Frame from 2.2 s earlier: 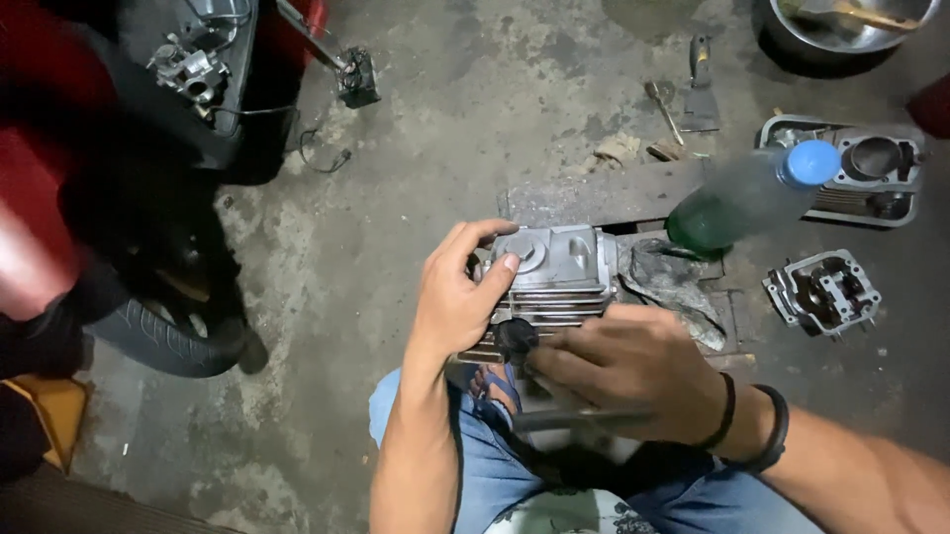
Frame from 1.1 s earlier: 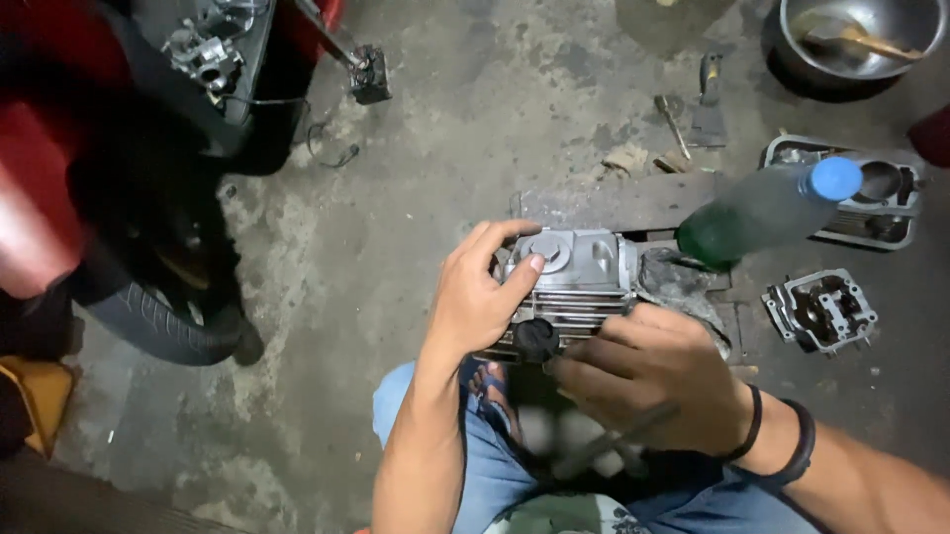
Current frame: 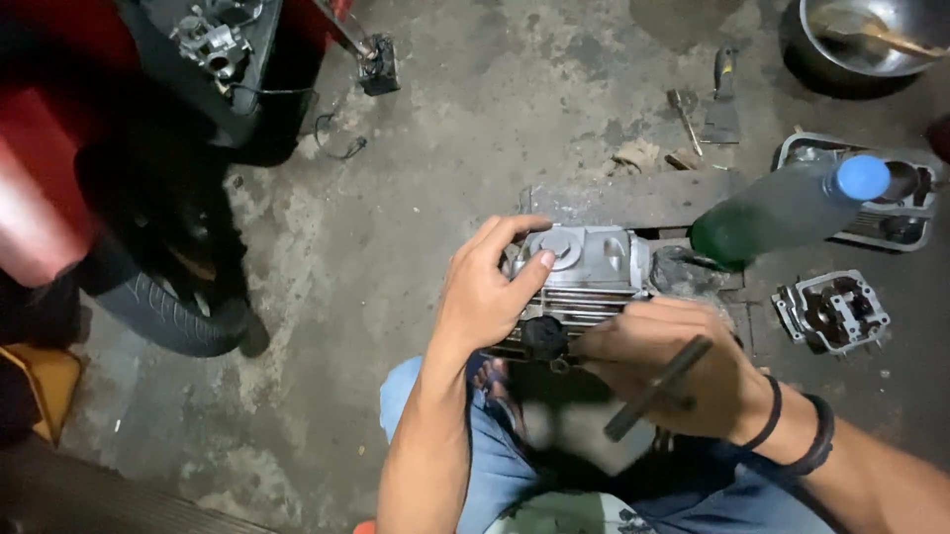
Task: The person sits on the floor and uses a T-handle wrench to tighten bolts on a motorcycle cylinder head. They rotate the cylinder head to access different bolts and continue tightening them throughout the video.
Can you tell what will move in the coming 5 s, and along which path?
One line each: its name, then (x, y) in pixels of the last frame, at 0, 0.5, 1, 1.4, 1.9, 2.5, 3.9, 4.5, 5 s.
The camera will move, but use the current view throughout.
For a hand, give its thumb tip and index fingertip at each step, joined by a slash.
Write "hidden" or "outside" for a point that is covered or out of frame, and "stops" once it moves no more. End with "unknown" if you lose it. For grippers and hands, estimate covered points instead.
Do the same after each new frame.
metal T-handle wrench: (653, 389) (656, 366) (650, 367) (634, 341) (643, 338) (640, 339) (652, 383) (649, 388) (633, 408)
right hand: (602, 374)/(583, 358) (595, 362)/(582, 343) (586, 357)/(577, 345) (594, 342)/(581, 334) (594, 346)/(581, 333) (589, 351)/(578, 332) (603, 386)/(592, 353) (597, 380)/(582, 359) (603, 398)/(575, 384)

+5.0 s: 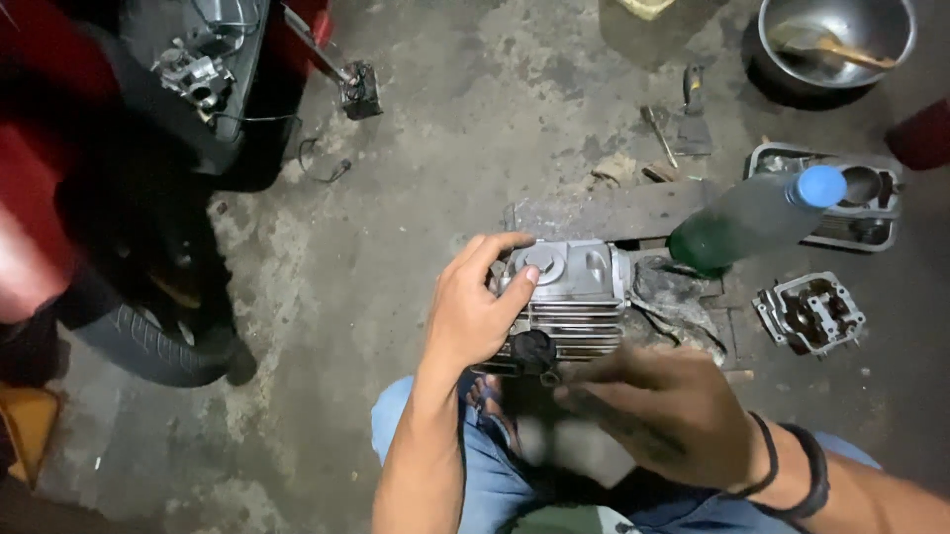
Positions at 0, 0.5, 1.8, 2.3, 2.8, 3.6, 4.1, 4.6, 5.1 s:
metal T-handle wrench: (620, 420) (614, 418) (612, 396) (631, 390) (627, 370) (620, 374) (625, 400) (631, 381) (640, 380)
right hand: (591, 411)/(563, 398) (594, 408)/(558, 393) (581, 387)/(565, 365) (589, 386)/(575, 370) (584, 378)/(577, 363) (582, 374)/(574, 369) (582, 399)/(574, 388) (591, 381)/(578, 376) (588, 377)/(578, 369)

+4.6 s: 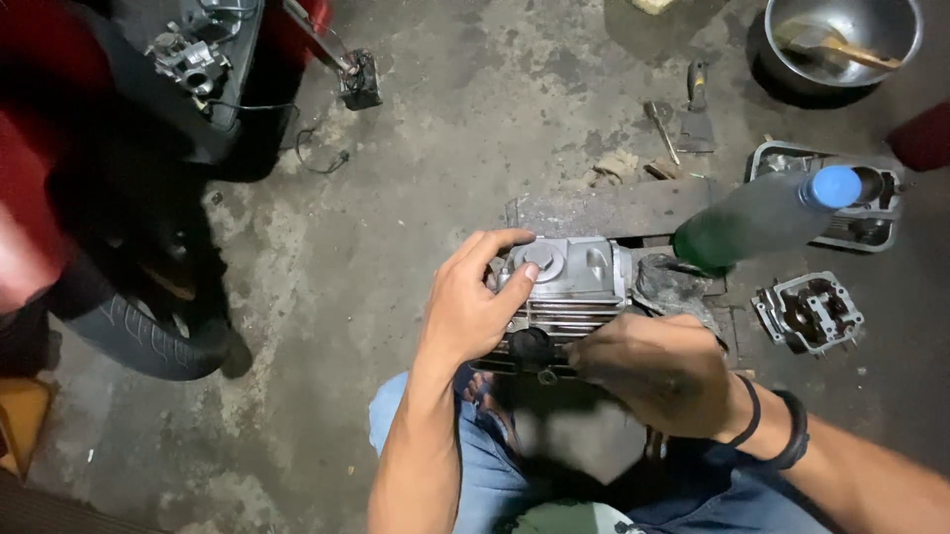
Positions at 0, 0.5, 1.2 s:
metal T-handle wrench: (635, 377) (644, 375) (650, 319)
right hand: (595, 376)/(583, 371) (592, 373)/(583, 365) (604, 324)/(592, 326)

